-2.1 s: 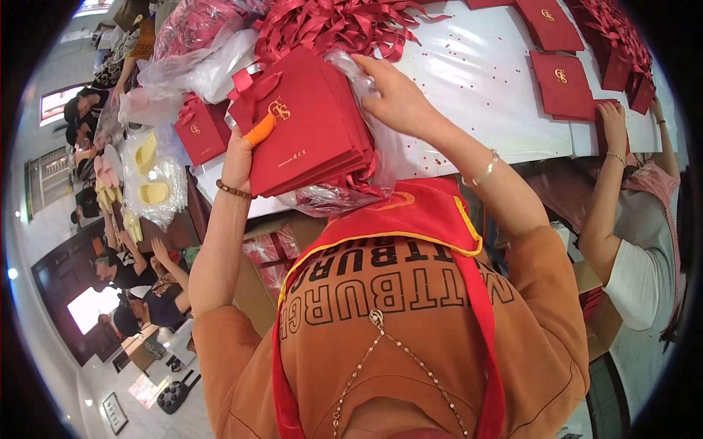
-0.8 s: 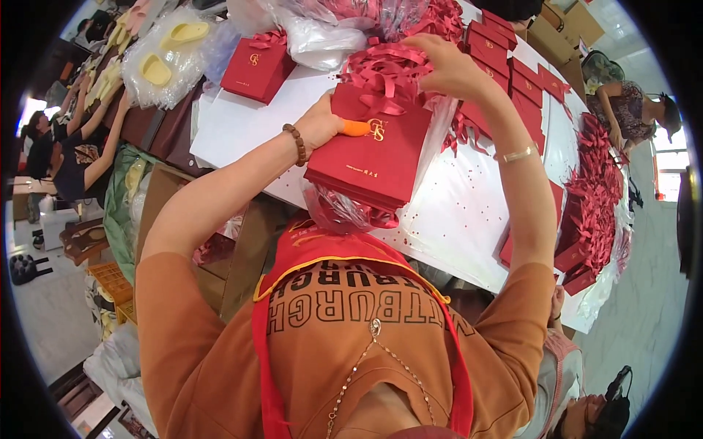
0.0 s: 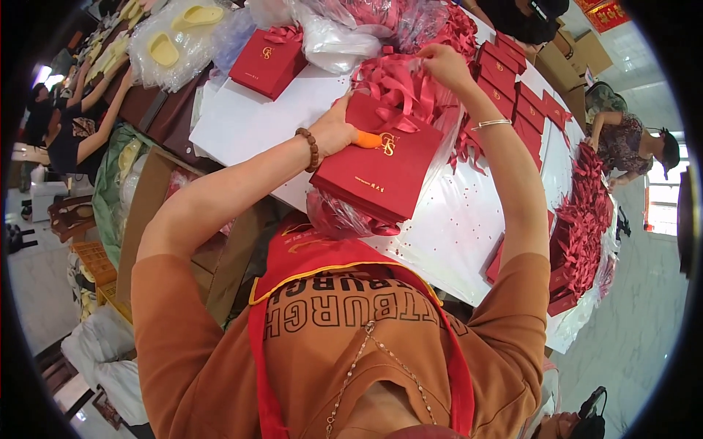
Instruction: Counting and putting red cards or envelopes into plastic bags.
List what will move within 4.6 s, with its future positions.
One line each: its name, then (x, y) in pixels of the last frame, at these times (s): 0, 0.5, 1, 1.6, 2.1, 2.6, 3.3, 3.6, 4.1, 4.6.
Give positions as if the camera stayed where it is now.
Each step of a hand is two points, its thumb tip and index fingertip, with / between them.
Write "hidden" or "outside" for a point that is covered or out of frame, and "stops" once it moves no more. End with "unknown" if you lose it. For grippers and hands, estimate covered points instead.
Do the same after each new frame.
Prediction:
clear plastic bag: (387, 170) (394, 152) (404, 164) (415, 189) (412, 161) (412, 161) (379, 159) (378, 154) (387, 155) (387, 155)
left hand: (370, 136)/(359, 102) (381, 137)/(357, 103) (382, 132)/(381, 104) (383, 123)/(377, 113) (372, 118)/(374, 115) (372, 120)/(376, 116) (315, 152)/(299, 166) (330, 114)/(318, 126) (367, 129)/(372, 103) (364, 133)/(372, 110)
right hand: (418, 60)/(419, 55) (396, 38)/(399, 29) (468, 84)/(499, 49) (484, 191)/(507, 152) (365, 189)/(373, 133) (367, 198)/(360, 135) (351, 199)/(358, 137) (349, 195)/(356, 138) (359, 186)/(372, 142) (384, 142)/(379, 126)

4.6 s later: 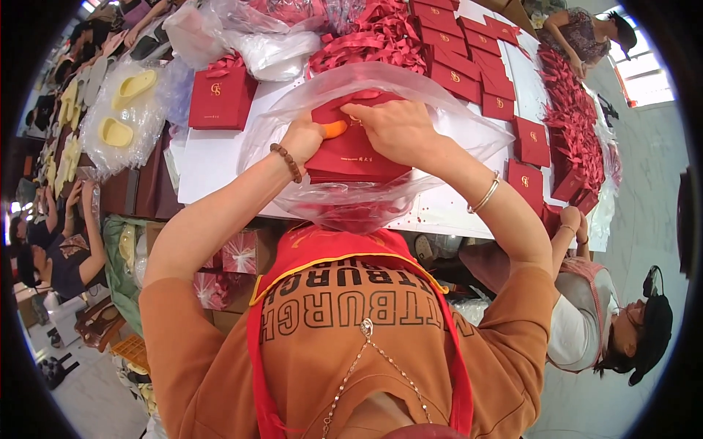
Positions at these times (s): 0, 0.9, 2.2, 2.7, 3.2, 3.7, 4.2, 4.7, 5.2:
stack of red gift bags: (221, 97) (221, 97) (219, 98) (227, 103) (232, 109) (235, 112) (253, 130) (256, 135) (222, 163)
left hand: (344, 123)/(341, 98) (347, 124)/(333, 94) (208, 83)/(201, 74) (216, 98)/(214, 94) (221, 105)/(224, 96) (224, 121)/(216, 88) (243, 141)/(237, 98) (248, 142)/(253, 114) (217, 160)/(237, 142)
right hand: (367, 123)/(355, 110) (386, 143)/(405, 124) (375, 157)/(398, 112) (369, 166)/(392, 118) (370, 166)/(391, 118) (378, 163)/(399, 118) (379, 166)/(401, 119) (372, 162)/(396, 114) (372, 162)/(396, 113)

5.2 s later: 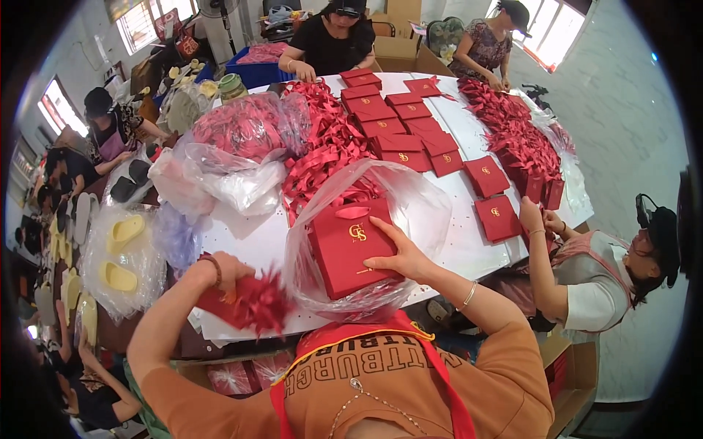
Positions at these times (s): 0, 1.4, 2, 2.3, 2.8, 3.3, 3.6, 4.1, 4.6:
stack of red gift bags: (235, 296) (240, 298) (257, 284) (241, 272) (245, 278) (238, 280) (198, 262) (259, 269) (335, 229)
left hand: (234, 296)/(246, 277) (224, 294)/(219, 300) (243, 283)/(225, 276) (239, 275)/(228, 248) (245, 283)/(223, 244) (233, 288)/(221, 270) (184, 279)/(169, 256) (197, 257)/(192, 218) (308, 235)/(315, 231)

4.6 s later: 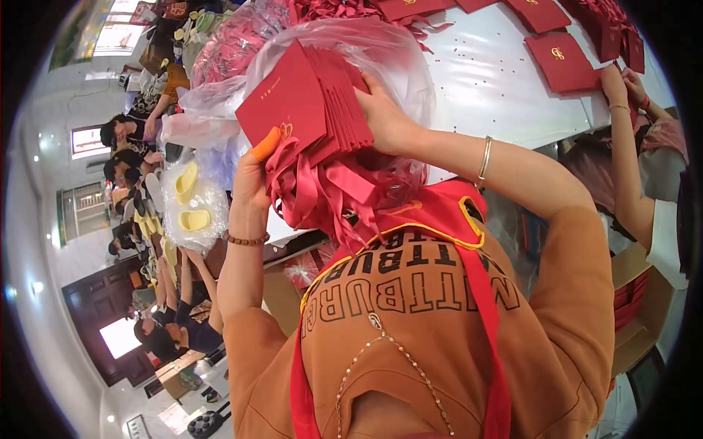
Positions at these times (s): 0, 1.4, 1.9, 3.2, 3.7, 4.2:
stack of red gift bags: (305, 112) (319, 118) (332, 116) (337, 121) stops
clear plastic bag: (373, 104) (373, 104) (373, 104) (368, 139) (368, 133) (356, 117)
left hand: (270, 132)/(282, 123) (301, 121)/(297, 111) (318, 119)/(296, 86) (339, 113)/(294, 82) (332, 122)/(295, 89) (332, 126)/(297, 94)
right hand: (343, 125)/(338, 84) (329, 117)/(313, 69) (338, 110)/(324, 62) (401, 247)/(387, 247) (386, 113)/(355, 23) (397, 135)/outside

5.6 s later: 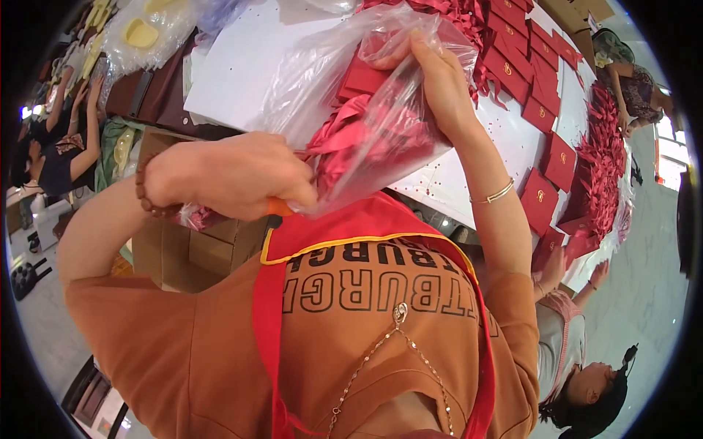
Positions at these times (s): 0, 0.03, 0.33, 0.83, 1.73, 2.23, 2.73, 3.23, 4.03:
stack of red gift bags: (373, 101) (373, 102) (392, 95) (384, 87) (409, 97) stops
clear plastic bag: (362, 110) (360, 111) (374, 102) (342, 88) (398, 87) (404, 92) stops
left hand: (283, 206)/(292, 201) (279, 210)/(285, 206) (228, 177)/(251, 170) outside outside outside/(363, 9) outside (464, 51)/(490, 34) outside/(408, 20)
right hand: (418, 38)/(391, 64) (415, 37)/(389, 62) (423, 39)/(402, 60) (409, 42)/(389, 60) (401, 44)/(391, 56) (502, 69)/(474, 68) (348, 91)/(394, 35) (387, 66)/(398, 47) (493, 52)/(457, 49)

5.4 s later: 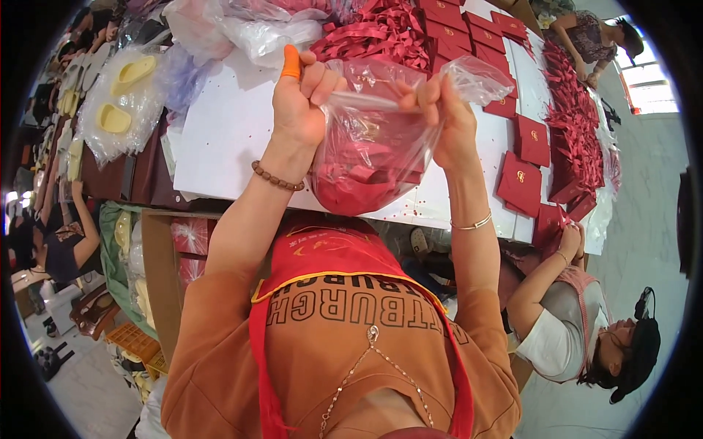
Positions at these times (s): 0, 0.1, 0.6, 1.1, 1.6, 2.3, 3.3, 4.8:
left hand: (285, 47)/(306, 62) (296, 41)/(320, 62) (327, 49)/(361, 72) (392, 79)/(387, 65) (381, 63)/(382, 75) (331, 37)/(380, 43) (440, 86)/(421, 96) (375, 114)/(381, 82)
right hand: (456, 74)/(425, 91) (451, 72)/(431, 96) (390, 80)/(378, 107) (383, 95)/(372, 104) (383, 93)/(378, 78) (380, 84)/(361, 76) (381, 99)/(369, 89) (379, 90)/(372, 84)

